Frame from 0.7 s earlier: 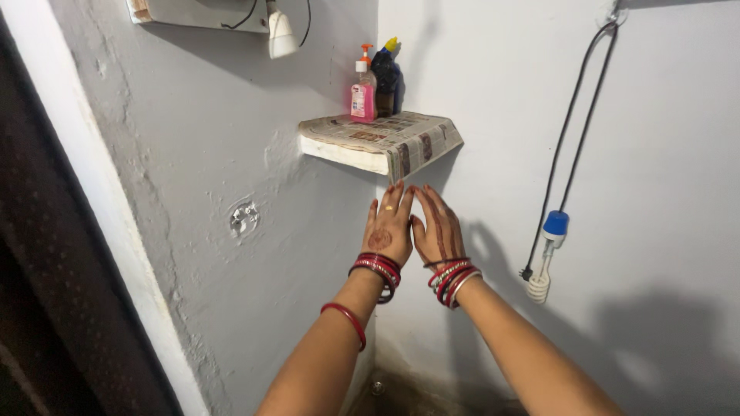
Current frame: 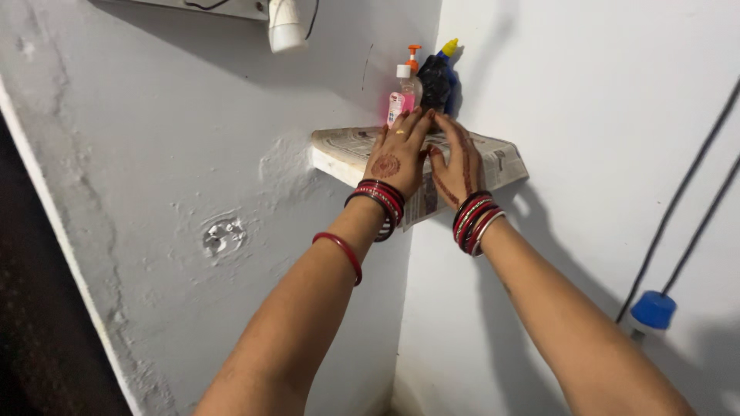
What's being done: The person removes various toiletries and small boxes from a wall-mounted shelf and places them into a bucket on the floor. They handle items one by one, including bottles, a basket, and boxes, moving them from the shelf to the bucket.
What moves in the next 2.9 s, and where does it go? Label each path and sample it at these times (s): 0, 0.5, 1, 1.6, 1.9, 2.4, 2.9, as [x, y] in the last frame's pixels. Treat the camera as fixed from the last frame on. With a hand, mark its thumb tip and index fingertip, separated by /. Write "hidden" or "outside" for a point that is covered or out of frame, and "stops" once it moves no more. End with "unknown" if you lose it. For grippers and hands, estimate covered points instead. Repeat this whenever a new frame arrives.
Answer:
pink liquid bottle with white cap: [401, 102] [401, 102] [402, 110] [393, 112] [382, 108] [385, 106] [394, 106]
left hand: [423, 150]/[429, 110] [393, 120]/[389, 89] [397, 154]/[385, 125] [389, 149]/[385, 127] [385, 143]/[364, 115] [387, 148]/[373, 124] [397, 157]/[380, 123]
right hand: [436, 149]/[440, 113] [431, 115]/[440, 93] [408, 117]/[425, 102] [406, 120]/[417, 112] [411, 117]/[405, 114] [403, 122]/[404, 112] [421, 124]/[425, 114]

